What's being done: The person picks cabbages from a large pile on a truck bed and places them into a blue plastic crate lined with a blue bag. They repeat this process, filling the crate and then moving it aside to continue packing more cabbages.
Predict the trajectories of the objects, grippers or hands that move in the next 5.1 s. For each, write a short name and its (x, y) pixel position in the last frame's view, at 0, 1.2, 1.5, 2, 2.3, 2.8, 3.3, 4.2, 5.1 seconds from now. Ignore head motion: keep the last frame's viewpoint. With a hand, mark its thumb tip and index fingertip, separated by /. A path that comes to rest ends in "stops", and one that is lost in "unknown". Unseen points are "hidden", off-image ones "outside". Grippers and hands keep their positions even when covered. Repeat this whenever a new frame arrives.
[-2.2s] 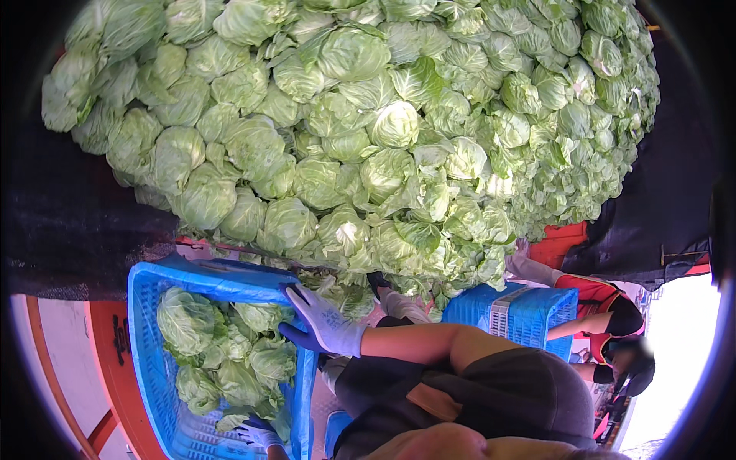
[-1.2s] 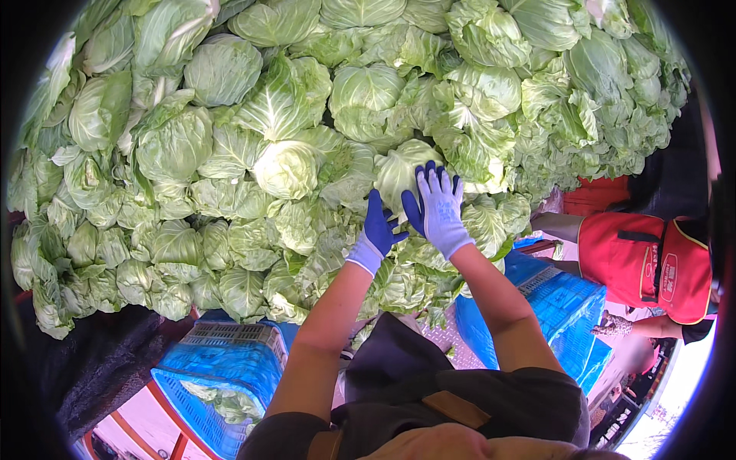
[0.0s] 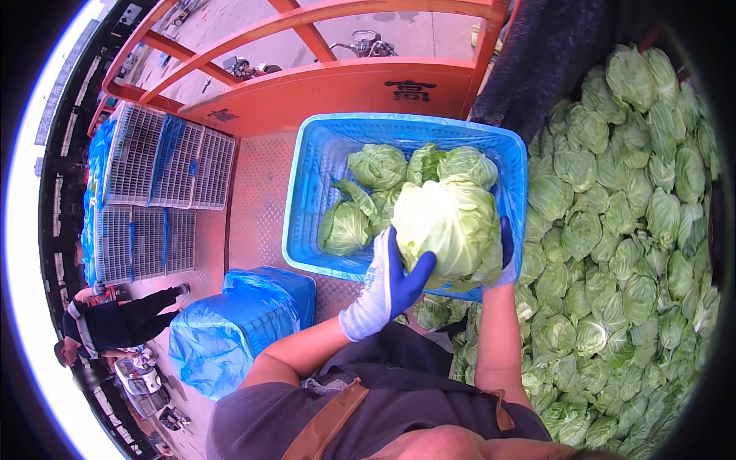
pale green cabbage: (449, 230) (378, 172) (385, 172) (351, 183) stops
veined green cabbage: hidden hidden hidden hidden (555, 376) (547, 375) (532, 398) (466, 248) (477, 250)
left hand: (431, 258)/(400, 222) (368, 166)/(365, 159) (368, 170)/(367, 166) (357, 186)/(364, 175) (449, 275)/(467, 265) (544, 368)/(554, 351) (586, 358)/(594, 342) (455, 230)/(457, 240) (449, 233)/(443, 227)
right hand: (505, 219)/(472, 204) (373, 184)/(375, 172) (365, 194)/(369, 176) (545, 244)/(531, 253) (517, 405)/(519, 427) (529, 383)/(539, 390) (538, 409)/(548, 398) (514, 423)/(513, 414) (533, 253)/(530, 240)

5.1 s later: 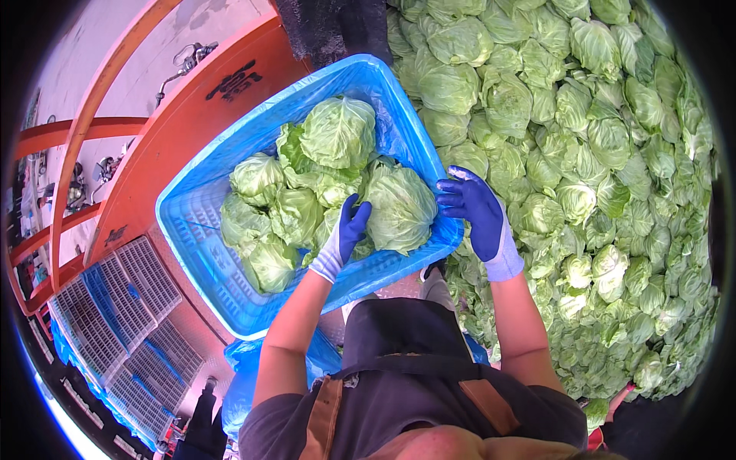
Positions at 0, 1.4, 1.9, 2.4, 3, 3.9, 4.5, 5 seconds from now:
large veined cabbage: (526, 300) (526, 300) (526, 300) (519, 300) (481, 259) (344, 177) stops
left hand: (361, 204)/(354, 196) (326, 123)/(297, 110) (461, 256)/(459, 237) (503, 300)/(497, 290) (432, 220)/(464, 208) (319, 150)/(319, 149) (295, 156)/(283, 137) (591, 120)/(567, 121)
right hand: (464, 185)/(452, 167) (363, 162)/(383, 126) (537, 311)/(531, 310) (530, 300)/(526, 289) (533, 274)/(531, 239) (440, 209)/(449, 200) (523, 182)/(538, 173) (599, 146)/(611, 151)

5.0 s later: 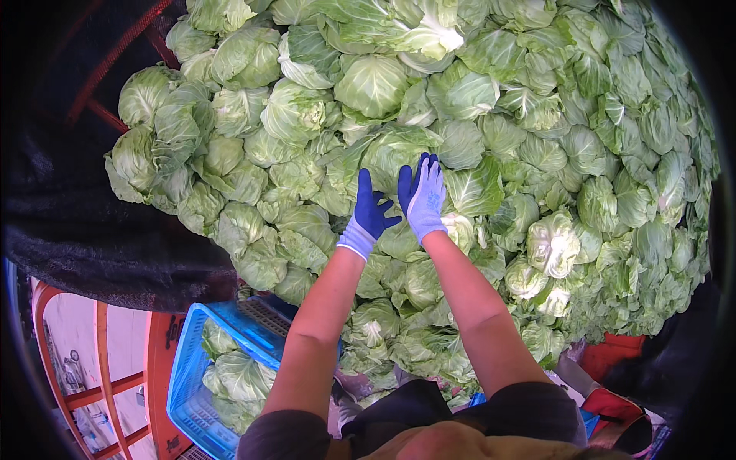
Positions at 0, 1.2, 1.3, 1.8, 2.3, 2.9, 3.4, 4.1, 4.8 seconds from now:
large veined cabbage: (239, 377) (239, 377) (239, 377) (239, 377) (239, 377) (239, 377) (248, 375) (259, 370) (241, 379)
leafy green cabbage: (394, 161) (317, 306) (327, 318) (251, 383) (243, 404) (231, 359) (219, 370) (227, 361) (222, 357)
left hand: (363, 173)/(370, 182) (295, 312)/(268, 294) (293, 326)/(278, 308) (215, 397)/(229, 370) (228, 405)/(228, 386) (217, 370)/(222, 358) (209, 380)/(207, 370) (225, 362)/(209, 362) (212, 353)/(197, 356)
right hand: (406, 173)/(428, 155) (366, 266)/(336, 270) (366, 274)/(339, 279) (261, 321)/(259, 329) (235, 369)/(232, 365) (210, 332)/(203, 310) (247, 381)/(239, 357) (253, 385)/(251, 352) (236, 385)/(227, 359)

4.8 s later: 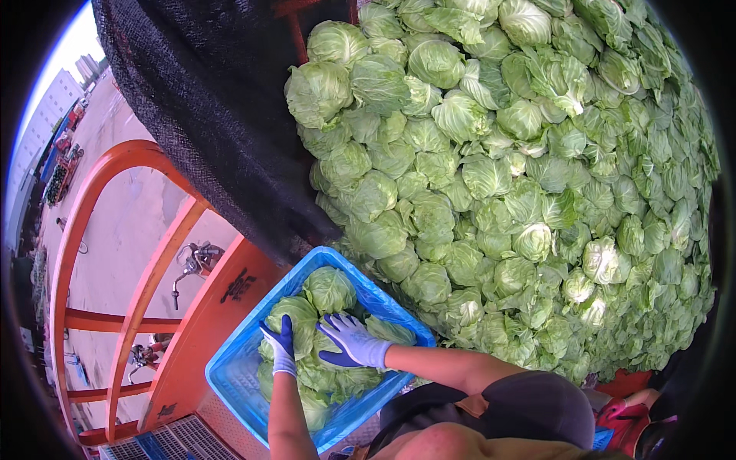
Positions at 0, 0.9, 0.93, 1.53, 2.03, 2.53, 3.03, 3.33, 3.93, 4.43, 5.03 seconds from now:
round green cabbage: (434, 216) (434, 216) (434, 216) (425, 220) (433, 219) (447, 240) (398, 309) (321, 407) (336, 387) (355, 381) (354, 387)
left hand: (286, 318)/(259, 321) (387, 214)/(380, 221) (391, 217)/(384, 223) (417, 253)/(393, 228) (400, 256)/(387, 227) (425, 259)/(424, 244) (385, 316)/(380, 298) (310, 406)/(319, 395) (338, 386)/(347, 383) (350, 384)/(354, 381) (309, 397)/(290, 398)
right hand: (328, 349)/(326, 319) (420, 237)/(441, 212) (421, 240)/(442, 214) (435, 207)/(429, 210) (444, 209)/(435, 206) (469, 226)/(453, 222) (429, 307)/(416, 279) (410, 322)/(412, 305) (409, 322)/(413, 318) (404, 324)/(406, 317) (446, 270)/(448, 262)

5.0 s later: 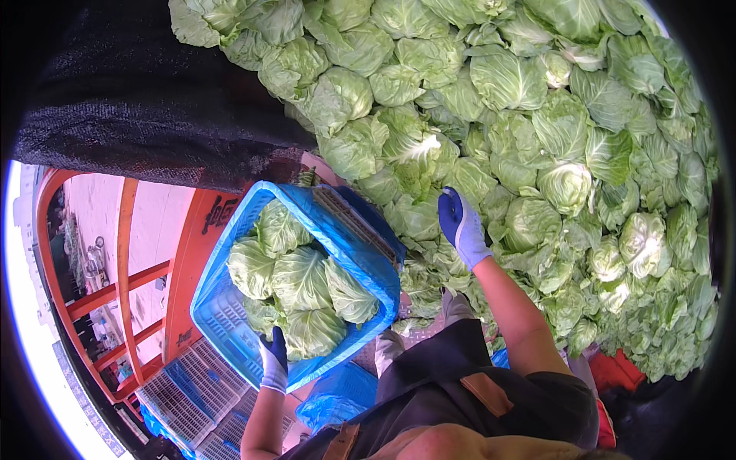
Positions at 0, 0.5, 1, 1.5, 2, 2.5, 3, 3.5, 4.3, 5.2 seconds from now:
pale round cabbage: outside outside outside outside outside outside outside (300, 280) (291, 294) hidden
left hand: (281, 331)/(267, 329) (317, 127)/(333, 133) (296, 149)/(310, 145) outside outside outside (433, 15)/outside (249, 288)/(268, 263) (252, 307)/(264, 298) outside
right hand: (438, 201)/(444, 189) (369, 119)/(387, 114) (348, 139)/(358, 124) (531, 4)/outside (516, 12)/outside outside outside (296, 267)/(293, 237) (377, 256)/(388, 239) (284, 9)/outside

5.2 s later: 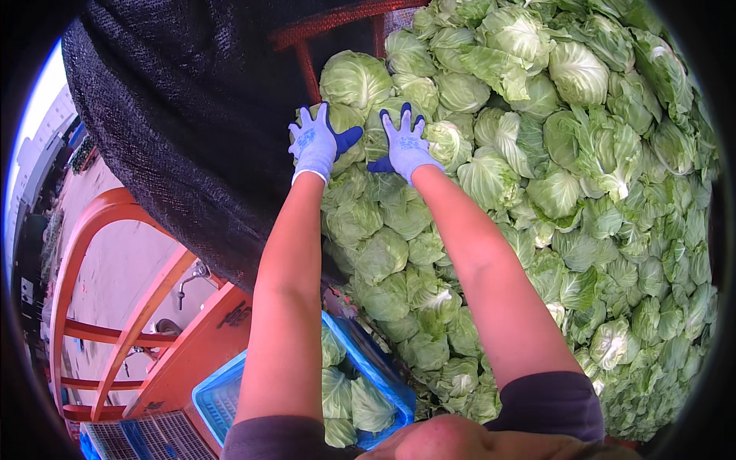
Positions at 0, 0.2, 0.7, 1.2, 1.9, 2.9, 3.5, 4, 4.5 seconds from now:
light green cabbage: (331, 132) (330, 152) (395, 211) (450, 311) (451, 316) hidden hidden hidden hidden
cabbage with dark outer leaves: (393, 129) (393, 129) (393, 129) (393, 129) (391, 133) (414, 297) (444, 410) (374, 414) (237, 396)
left hand: (361, 134)/(324, 105) (357, 162)/(319, 129) (375, 247)/(367, 220) (442, 315)/(437, 326) (336, 160)/(328, 148) (401, 326)/(359, 294) (409, 317)/(416, 316) (329, 426)/(347, 396) (210, 418)/(218, 399)
right hand: (370, 169)/(384, 113) (385, 172)/(393, 115) (440, 200)/(410, 191) (462, 300)/(480, 301) (371, 144)/(403, 105) (452, 264)/(428, 253) (456, 379)/(437, 373) (409, 377)/(394, 363) (259, 394)/(251, 378)

